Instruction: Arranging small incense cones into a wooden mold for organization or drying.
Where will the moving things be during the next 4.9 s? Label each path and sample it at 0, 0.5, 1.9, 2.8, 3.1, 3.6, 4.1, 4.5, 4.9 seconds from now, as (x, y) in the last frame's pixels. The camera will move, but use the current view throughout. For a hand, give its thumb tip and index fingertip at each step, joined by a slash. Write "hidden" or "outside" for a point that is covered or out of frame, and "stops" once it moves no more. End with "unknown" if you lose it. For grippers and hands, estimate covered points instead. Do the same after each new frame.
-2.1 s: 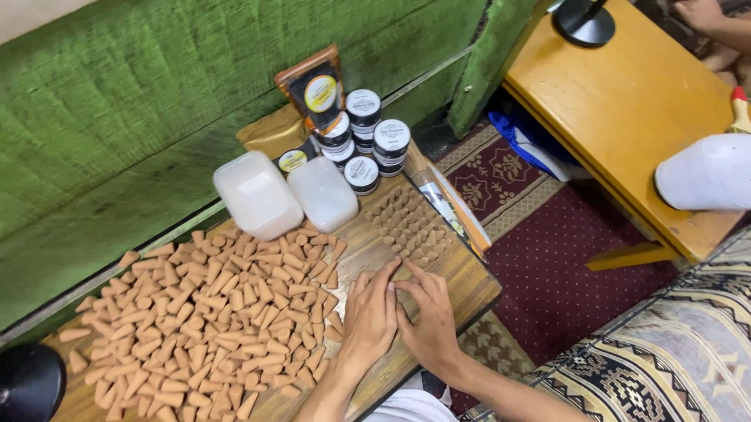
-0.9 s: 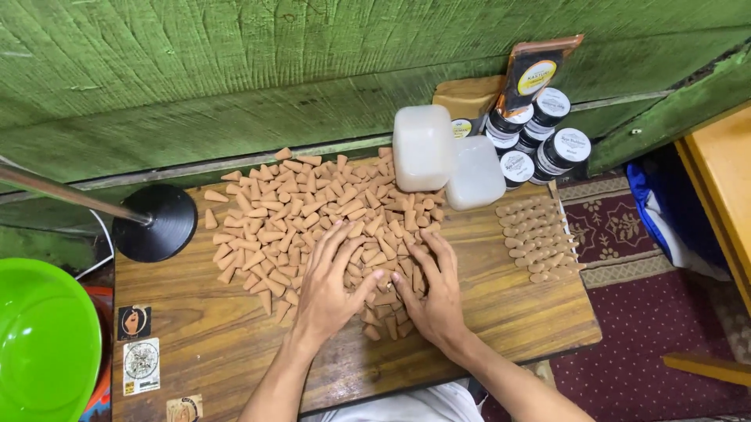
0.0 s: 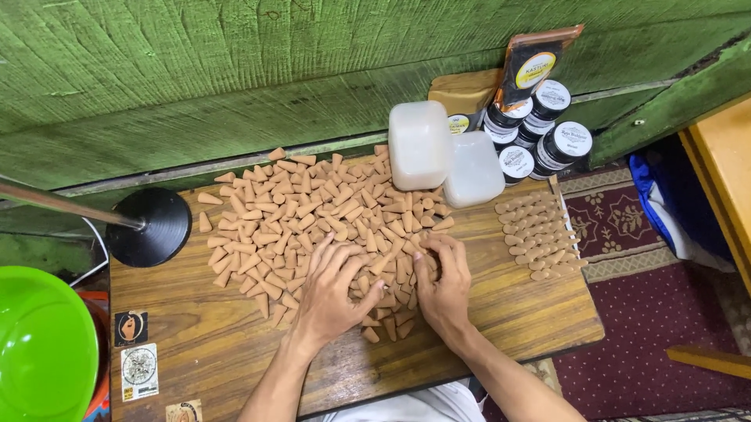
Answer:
small tan incense cone: hidden hidden hidden (429, 269) (450, 270) (519, 302) (532, 286) (527, 277) (527, 281)
left hand: (386, 284)/(373, 267) (377, 290)/(369, 283) (372, 316)/(376, 274) (364, 290)/(369, 268) (401, 287)/(405, 274) (520, 314)/(522, 297) (527, 295)/(529, 280) (524, 283)/(526, 270) (524, 287)/(527, 274)
right hand: (417, 253)/(420, 243) (390, 271)/(397, 243) (393, 309)/(391, 293) (419, 277)/(418, 263) (438, 274)/(439, 266) (507, 306)/(517, 300) (528, 313)/(535, 285) (525, 307)/(529, 285) (527, 307)/(523, 292)

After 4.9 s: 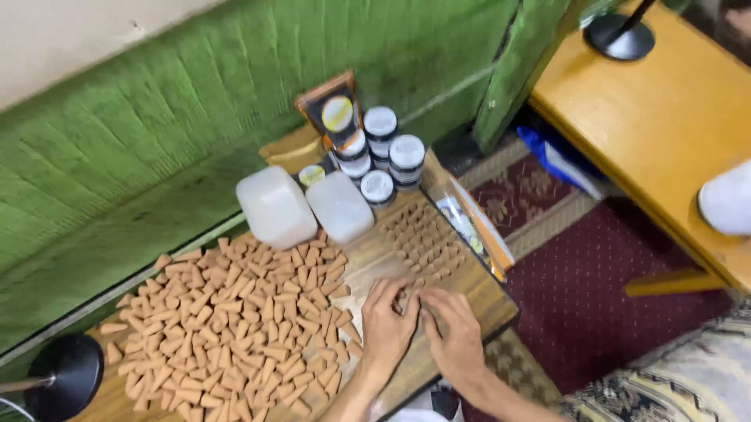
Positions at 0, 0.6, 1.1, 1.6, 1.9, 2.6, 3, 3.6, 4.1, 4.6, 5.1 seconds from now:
pile of tan incense cones: (232, 328) (232, 328) (232, 328) (232, 328) (232, 328) (237, 324) (236, 318) (241, 315) (247, 323) (246, 324) (236, 324)
left hand: (414, 292)/(414, 278) (412, 285)/(413, 281) (411, 281)/(412, 277) (414, 286)/(413, 276) (408, 286)/(410, 278) (284, 410)/(200, 359) (265, 408)/(198, 360) (198, 378)/(145, 359) (203, 371)/(195, 349) (174, 369)/(168, 359) (196, 333)/(164, 311)
right hand: (425, 309)/(418, 296) (420, 310)/(418, 292) (418, 306)/(416, 288) (414, 303)/(415, 290) (417, 306)/(414, 290) (293, 394)/(287, 330) (259, 387)/(260, 323) (227, 396)/(212, 353) (229, 322)/(221, 310) (184, 350)/(175, 324) (178, 341)/(171, 319)

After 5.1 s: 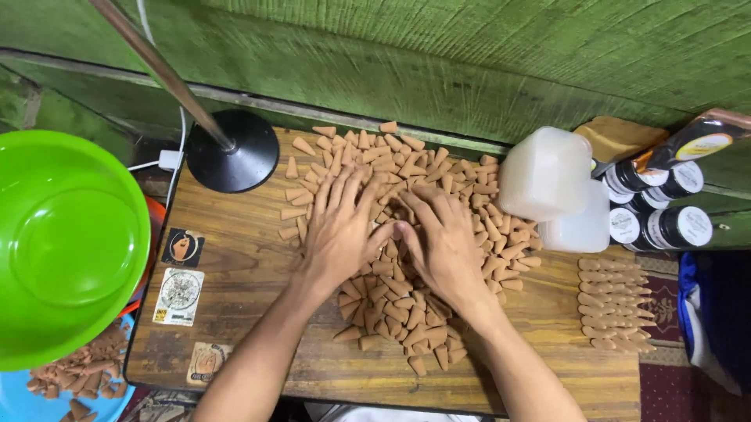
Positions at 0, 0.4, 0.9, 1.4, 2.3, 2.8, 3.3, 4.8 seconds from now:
left hand: (395, 223)/(379, 180) (375, 225)/(363, 222) (374, 215)/(350, 167) (373, 227)/(361, 189) (348, 267)/(333, 183) (336, 213)/(339, 201) (362, 205)/(361, 187) (438, 259)/(439, 238)
right hand: (397, 225)/(400, 199) (388, 220)/(386, 194) (377, 190)/(376, 156) (394, 241)/(392, 221) (414, 207)/(426, 191) (371, 231)/(380, 185) (389, 234)/(387, 220) (457, 258)/(439, 243)

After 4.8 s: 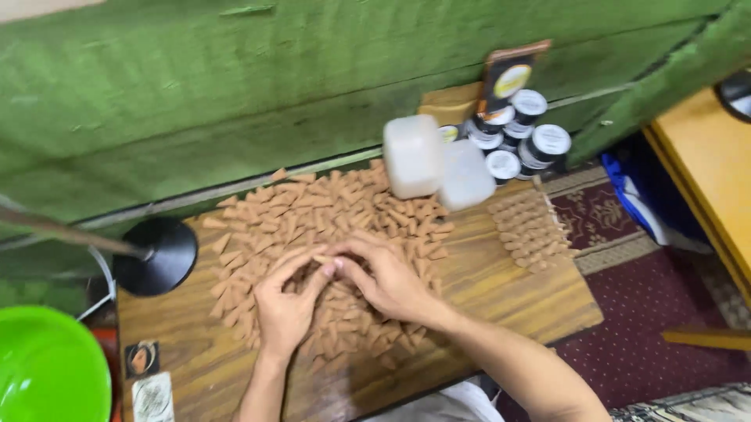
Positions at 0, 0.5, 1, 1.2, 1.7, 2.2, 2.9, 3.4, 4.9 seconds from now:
small tan incense cone: (325, 259) (499, 287) (536, 290) (537, 290) (537, 289) (535, 285) (536, 282) (539, 277) hidden
left hand: (333, 267)/(327, 249) (509, 300)/(506, 286) (537, 299)/(533, 287) (537, 300)/(532, 287) (531, 299)/(525, 292) (532, 299)/(530, 291) (536, 298)/(536, 289) (536, 295)/(536, 285) (349, 240)/(349, 230)
right hand: (336, 259)/(326, 253) (506, 292)/(495, 286) (552, 311)/(539, 291) (550, 313)/(542, 289) (549, 315)/(542, 301) (540, 311)/(541, 287) (537, 310)/(537, 287) (533, 308)/(537, 284) (396, 284)/(397, 259)

